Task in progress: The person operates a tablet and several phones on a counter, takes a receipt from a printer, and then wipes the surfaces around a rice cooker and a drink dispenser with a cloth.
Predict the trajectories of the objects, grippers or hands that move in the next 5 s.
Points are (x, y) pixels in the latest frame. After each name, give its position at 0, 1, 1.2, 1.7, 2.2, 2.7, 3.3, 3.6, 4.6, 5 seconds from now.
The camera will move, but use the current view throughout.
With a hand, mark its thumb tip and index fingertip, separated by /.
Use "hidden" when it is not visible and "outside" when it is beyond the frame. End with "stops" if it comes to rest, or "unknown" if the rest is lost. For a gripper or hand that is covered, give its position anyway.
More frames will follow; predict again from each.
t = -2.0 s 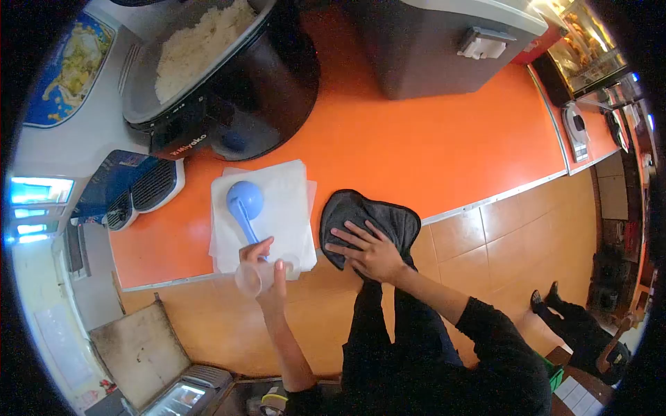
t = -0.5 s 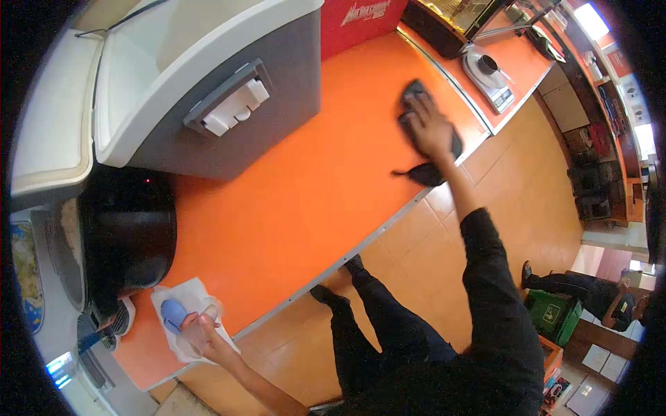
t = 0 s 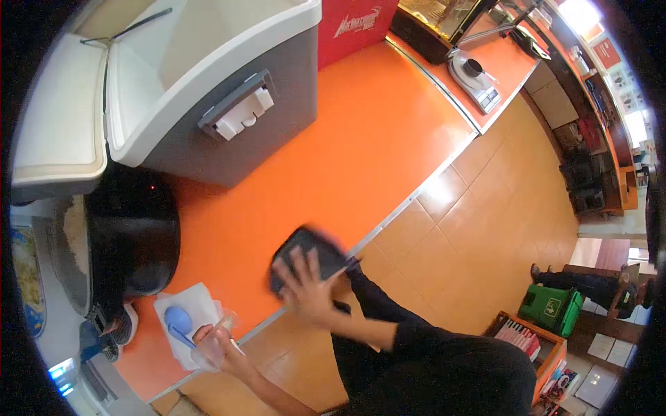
dark grey cleaning cloth: (307, 260) (281, 296) (268, 319) (257, 398) (192, 383) (141, 390) (143, 379) stops
clear plastic cup: (215, 340) (211, 403) outside outside (154, 397) (138, 399) (134, 389) stops
blue rice scoop: (179, 323) (179, 323) (179, 323) (179, 323) (179, 323) (179, 323) (179, 323) (181, 329) (242, 305) (242, 305)
left hand: (215, 328)/(209, 328) (219, 400)/(209, 394) (223, 414)/(217, 413) outside (155, 393)/(152, 394) (136, 395)/(136, 395) (144, 394)/(141, 395) (167, 377)/(161, 369) (189, 348)/(169, 337) (192, 333)/(173, 323)
right hand: (286, 292)/(278, 263) (262, 335)/(252, 323) (264, 358)/(257, 350) (237, 411)/(239, 404) (170, 395)/(177, 389) (130, 403)/(122, 391) (147, 373)/(145, 368) (193, 350)/(194, 349) (215, 325)/(231, 326) (212, 338)/(223, 332)

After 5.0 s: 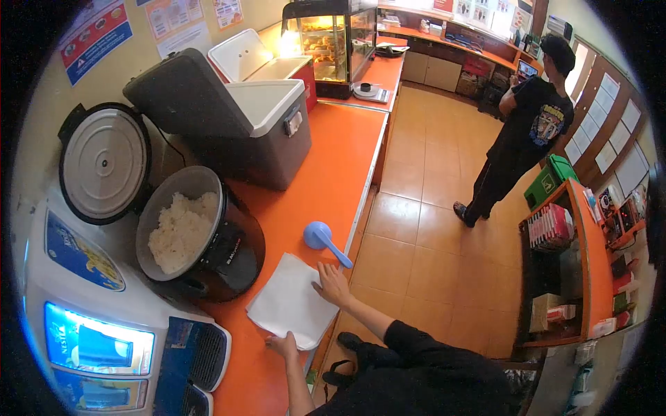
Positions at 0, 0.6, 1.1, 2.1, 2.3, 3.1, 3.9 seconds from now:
dark grey cleaning cloth: outside outside outside outside outside outside (320, 238)
stack of white paper sheets: (293, 302) (308, 290) (302, 280) hidden hidden hidden hidden
left hand: (288, 333)/(266, 338) (312, 300)/(297, 297) (295, 308)/(283, 299) unknown
right hand: (311, 286)/(318, 269) (326, 310)/(328, 303) (350, 294)/(353, 284) unknown

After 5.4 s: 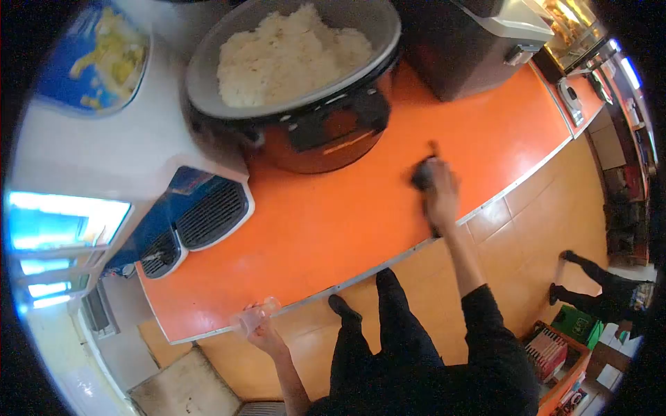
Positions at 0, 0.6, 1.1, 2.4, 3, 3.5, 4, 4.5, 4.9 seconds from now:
dark grey cleaning cloth: (427, 185) (321, 239) (241, 296) (265, 230) (270, 235) (169, 299) (246, 285) (223, 290) (180, 309)
clear plastic cup: (255, 316) (227, 346) (228, 351) (241, 357) (230, 366) (206, 367) (181, 340) (181, 337) (181, 346)
left hand: (259, 311)/(248, 307) (239, 339)/(229, 333) (237, 344)/(227, 338) (247, 351)/(239, 349) (233, 360)/(227, 358) (212, 363)/(202, 359) (188, 345)/(177, 341) (187, 342)/(176, 338) (187, 347)/(178, 348)
right hand: (432, 189)/(434, 163) (332, 244)/(328, 226) (253, 306)/(243, 287) (277, 224)/(265, 210) (265, 222)/(262, 200) (180, 289)/(169, 279) (252, 285)/(245, 270) (228, 288)/(222, 273) (192, 307)/(181, 294)

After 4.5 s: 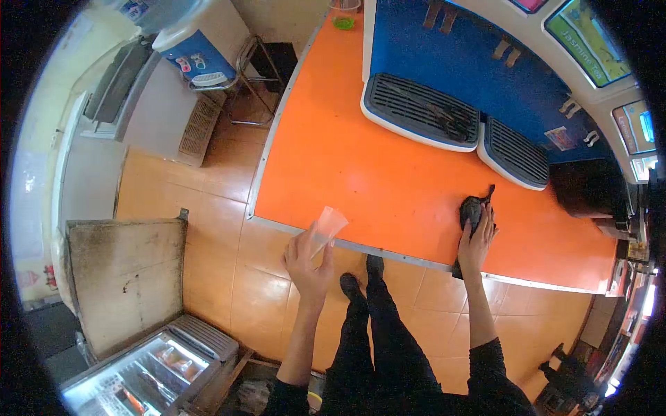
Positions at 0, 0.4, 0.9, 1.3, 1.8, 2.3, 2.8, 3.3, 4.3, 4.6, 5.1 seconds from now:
dark grey cleaning cloth: (472, 220) (393, 194) (307, 158) (428, 195) (268, 177) (356, 184) (432, 245) (479, 225) (453, 199) (465, 212) (483, 204)
clear plastic cup: (326, 229) (303, 241) (270, 269) (264, 270) (229, 262) (219, 234) (235, 219) (248, 220) (266, 222) (257, 224) (260, 225)
left hand: (331, 243)/(315, 224) (319, 251)/(293, 240) (287, 275)/(261, 271) (281, 277)/(255, 274) (241, 268)/(222, 260) (231, 245)/(213, 232) (244, 232)/(224, 218) (257, 228)/(233, 214) (278, 230)/(252, 215) (268, 234)/(241, 220) (273, 236)/(246, 220)
right hand: (469, 222)/(483, 205) (392, 203)/(399, 176) (299, 169)/(302, 142) (426, 195)/(434, 172) (262, 195)/(259, 174) (345, 204)/(352, 184) (416, 249)/(430, 232) (477, 222)/(490, 211) (443, 189)/(449, 175) (448, 207)/(455, 192) (472, 183)/(482, 167)

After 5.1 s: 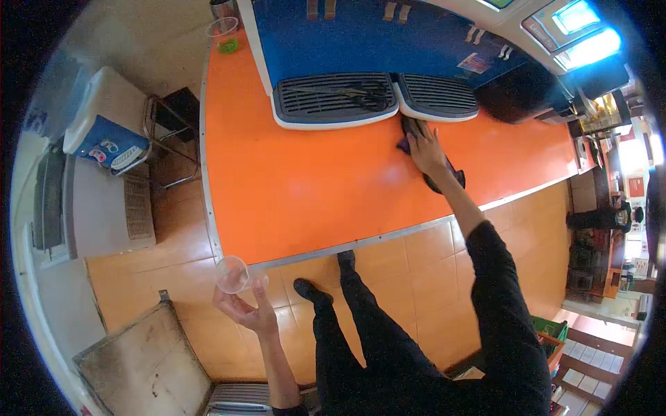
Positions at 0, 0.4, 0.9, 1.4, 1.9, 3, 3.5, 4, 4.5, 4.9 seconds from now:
dark grey cleaning cloth: (427, 154) (344, 195) (398, 163) (394, 170) (437, 153) (251, 81) (219, 189) (230, 237) (214, 132) (214, 153)
clear plastic cup: (238, 277) (253, 265) (251, 265) (251, 272) (246, 276) (149, 236) (138, 211) (140, 203) (143, 197) (142, 186)
left hand: (255, 280)/(223, 278) (267, 268)/(236, 266) (270, 268)/(235, 266) (270, 277)/(234, 273) (268, 281)/(233, 280) (160, 240)/(137, 239) (145, 216)/(128, 210) (151, 209)/(132, 202) (153, 202)/(135, 197) (152, 193)/(135, 187)
right hand: (408, 140)/(410, 122) (313, 211)/(301, 183) (365, 161)/(359, 138) (362, 180)/(356, 157) (433, 144)/(433, 126) (242, 76)/(255, 60) (214, 198)/(203, 180) (222, 256)/(204, 229) (204, 134)/(204, 114) (204, 162)/(203, 137)

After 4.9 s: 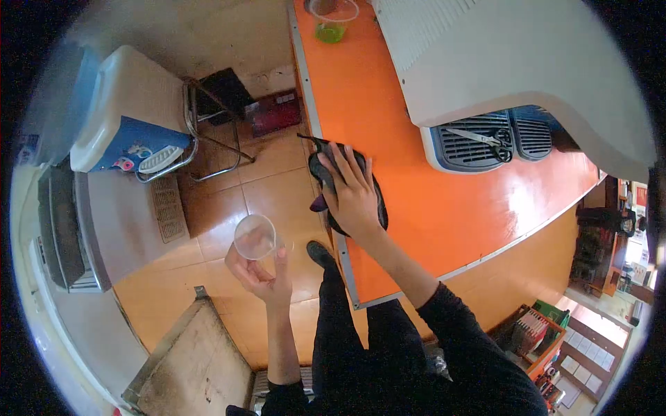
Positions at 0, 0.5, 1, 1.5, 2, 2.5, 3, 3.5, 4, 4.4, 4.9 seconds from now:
dark grey cleaning cloth: (347, 185) (333, 132) (357, 292) (335, 113) (358, 116) (499, 204) (365, 197) (513, 192) (533, 204) (484, 220) (552, 188)
clear plastic cup: (257, 238) (245, 236) (244, 241) (240, 247) (247, 226) (290, 237) (305, 268) (435, 282) (480, 282) (497, 284) (530, 244)
left hand: (283, 250)/(241, 238) (271, 245)/(231, 234) (266, 252)/(226, 240) (262, 254)/(225, 246) (268, 234)/(229, 225) (310, 247)/(262, 235) (326, 274)/(280, 268) (450, 284)/(412, 283) (492, 285)/(464, 280) (507, 290)/(484, 276) (539, 246)/(520, 231)
right hand: (330, 193)/(328, 162) (311, 114)/(314, 88) (343, 298)/(335, 273) (331, 73)/(347, 54) (333, 93)/(345, 69) (503, 183)/(507, 167) (341, 202)/(333, 174) (512, 168)/(516, 153) (537, 190)/(546, 185) (474, 218)/(478, 196) (555, 178)/(562, 172)

